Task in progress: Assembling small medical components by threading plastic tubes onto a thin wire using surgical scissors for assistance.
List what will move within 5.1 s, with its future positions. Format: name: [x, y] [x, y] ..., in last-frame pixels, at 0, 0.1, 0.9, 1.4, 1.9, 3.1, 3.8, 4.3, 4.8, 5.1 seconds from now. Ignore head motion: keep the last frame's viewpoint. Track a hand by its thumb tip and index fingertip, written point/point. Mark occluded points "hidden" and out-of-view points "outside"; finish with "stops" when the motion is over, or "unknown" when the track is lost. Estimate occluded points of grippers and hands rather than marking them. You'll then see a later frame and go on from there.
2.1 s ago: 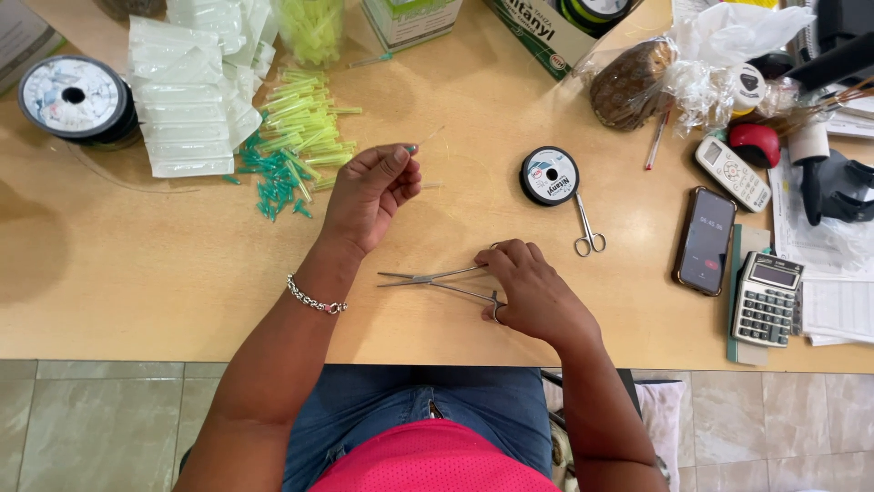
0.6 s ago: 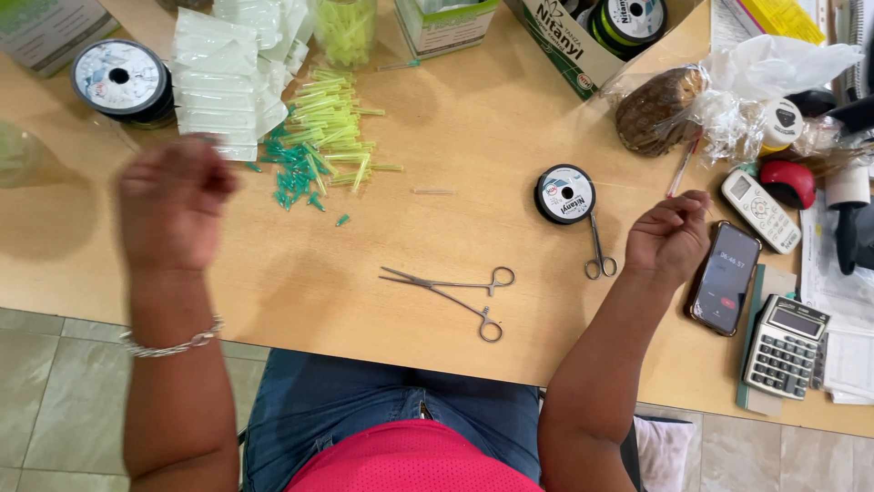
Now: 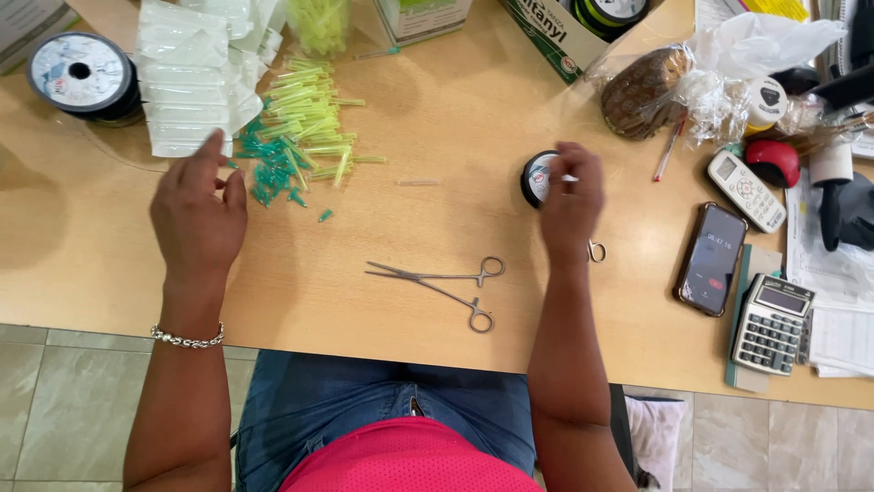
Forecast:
thin yellow nylon thread: hidden hidden hidden [458, 189] [461, 201] stops
left hand: [235, 173]/[221, 137] [257, 167]/[235, 136] [448, 202]/[445, 209] [446, 187]/[446, 184] [456, 203]/[458, 199] [458, 212]/[462, 207] stops
right hand: [560, 170]/[560, 166] [516, 173]/[517, 174] [462, 199]/[472, 205] [477, 189]/[474, 186] [471, 187]/[463, 190] [468, 195]/[469, 200] [468, 196]/[469, 200] [471, 192]/[469, 197] stops

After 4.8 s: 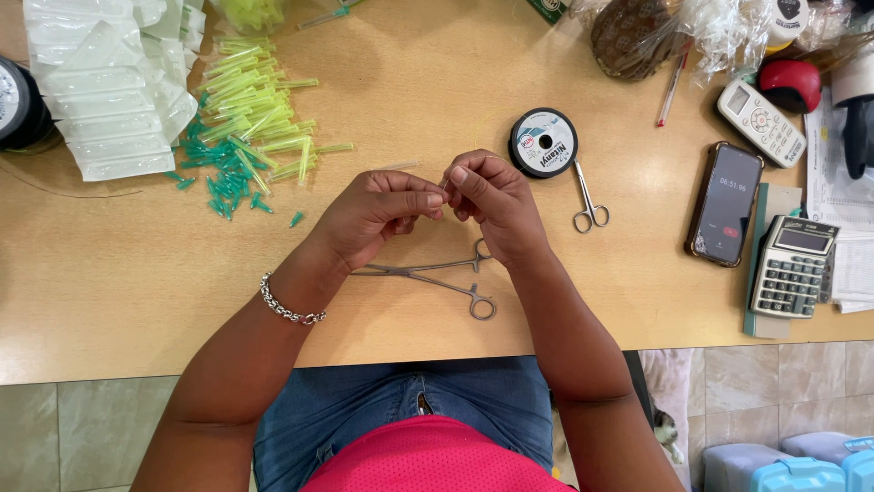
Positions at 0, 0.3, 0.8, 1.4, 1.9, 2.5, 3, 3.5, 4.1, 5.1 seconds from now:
long steel forceps: [430, 276] [430, 276] [430, 276] [426, 274] [444, 272] [444, 235] [453, 225] [459, 223] stops
thin yellow nylon thread: [445, 191] [446, 191] [447, 199] [424, 167] [419, 161] [440, 172] [456, 187] [461, 194] stops
left hand: [437, 201]/[443, 193] [437, 201]/[442, 194] [442, 205]/[446, 196] [412, 175]/[416, 167] [410, 168]/[414, 160] [429, 182]/[430, 171] [439, 198]/[442, 189] [439, 207]/[447, 198] stops
right hand: [455, 169]/[453, 176] [456, 170]/[452, 177] [449, 184]/[451, 188] [481, 305]/[475, 254] [499, 312]/[497, 288] [476, 351]/[419, 314] [499, 323]/[427, 294] [511, 321]/[436, 298] [496, 320]/[442, 303] [490, 306]/[452, 311]

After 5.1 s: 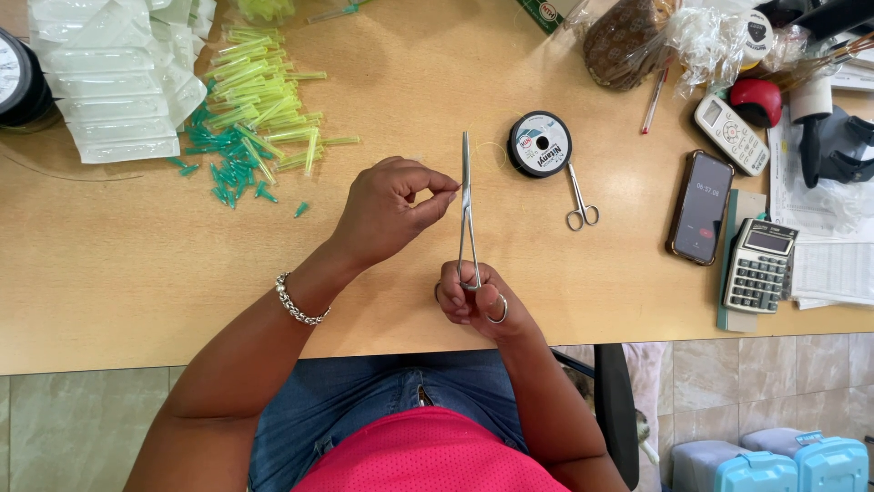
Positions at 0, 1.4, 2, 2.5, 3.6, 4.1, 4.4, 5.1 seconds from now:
long steel forceps: [467, 216] [461, 217] [460, 215] [462, 215] [440, 261] [438, 251] stops
thin yellow nylon thread: [477, 184] [476, 182] [478, 177] [495, 160] [421, 144] [430, 181] [443, 176] [441, 184]
left hand: [448, 195]/[454, 188] [445, 199]/[455, 191] [440, 194]/[453, 186] [440, 194]/[454, 182] [412, 153]/[419, 133] [429, 183]/[435, 174] [432, 191]/[436, 184] [434, 203]/[439, 193]
right hand: [497, 292]/[456, 300] [516, 291]/[438, 296] [490, 289]/[456, 299] [507, 283]/[455, 299] [488, 302]/[486, 264] [439, 183]/[430, 174] [448, 162]/[449, 166] [448, 166]/[445, 172]

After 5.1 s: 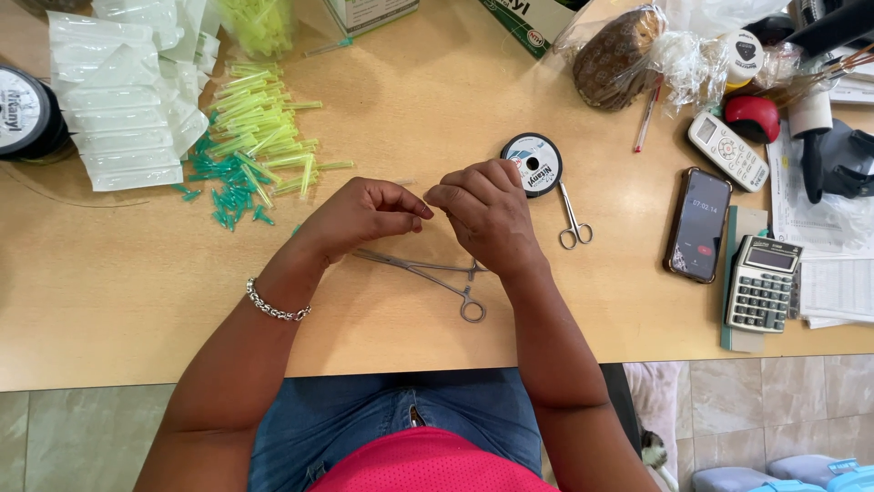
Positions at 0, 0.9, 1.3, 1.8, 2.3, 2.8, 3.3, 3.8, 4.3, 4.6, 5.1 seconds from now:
thin yellow nylon thread: [429, 208] [408, 183] [410, 177] [407, 168] [403, 164] [411, 171] [422, 176] [428, 187] [424, 185] [419, 180] [412, 175]
left hand: [423, 226]/[428, 216] [406, 183]/[415, 160] [409, 189]/[420, 165] [408, 185]/[417, 161] [406, 184]/[415, 160] [410, 189]/[421, 167] [420, 188]/[418, 199] [418, 194]/[427, 192] [423, 197]/[425, 184] [422, 189]/[424, 179] [418, 188]/[417, 171]
right hand: [435, 191]/[432, 196] [424, 207]/[419, 210] [432, 202]/[431, 205] [430, 206]/[430, 210] [430, 204]/[427, 206] [430, 197]/[428, 198] [436, 190]/[432, 191] [442, 183]/[441, 185] [434, 189]/[435, 189] [434, 190]/[432, 194] [429, 197]/[424, 194]

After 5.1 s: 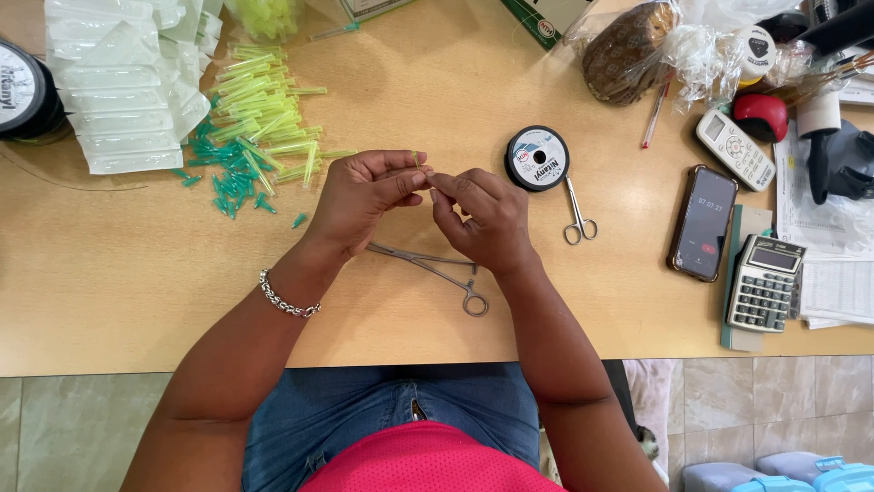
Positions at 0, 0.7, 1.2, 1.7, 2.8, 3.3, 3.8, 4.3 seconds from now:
thin yellow nylon thread: [419, 164] [434, 197] [432, 223] [427, 217] [428, 188] [425, 193] [420, 192] [426, 183]
left hand: [424, 177]/[424, 160] [436, 218]/[438, 197] [424, 231]/[423, 194] [420, 222]/[427, 189] [421, 196]/[421, 195] [424, 195]/[423, 198] [420, 199]/[423, 199] [403, 177]/[400, 169]
right hand: [436, 186]/[431, 183] [442, 203]/[433, 147] [430, 235]/[421, 211] [424, 206]/[428, 207] [412, 221]/[431, 162] [423, 204]/[418, 173] [427, 196]/[421, 191] [447, 179]/[444, 178]

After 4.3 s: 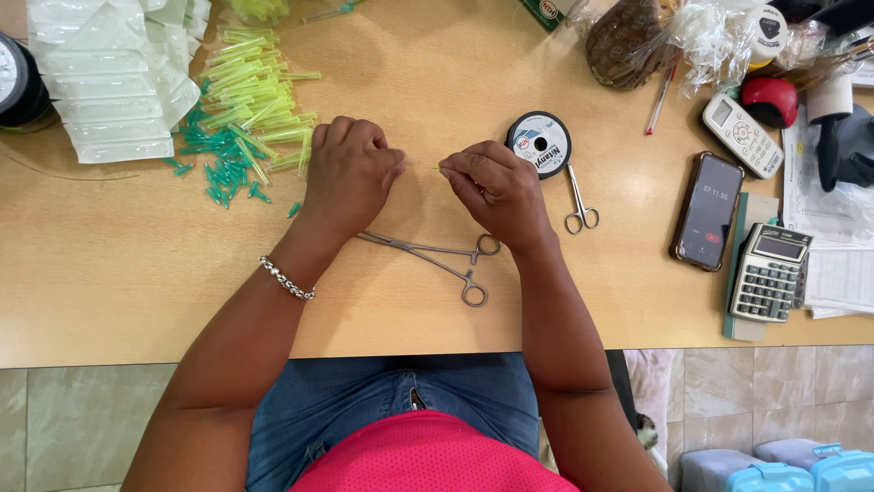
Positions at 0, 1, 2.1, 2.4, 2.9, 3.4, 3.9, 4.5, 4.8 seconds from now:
left hand: [401, 163]/[399, 154] [421, 162]/[421, 164] [419, 165]/[431, 159] [415, 174]/[437, 167] [427, 176]/[428, 177] [428, 187]/[427, 187] [434, 178]/[435, 177] [429, 179]/[435, 178] [423, 182]/[436, 170]
right hand: [447, 164]/[443, 163] [447, 162]/[442, 161] [447, 175]/[452, 138] [447, 171]/[447, 153] [433, 192]/[438, 154] [434, 188]/[436, 172] [437, 183]/[439, 170] stops

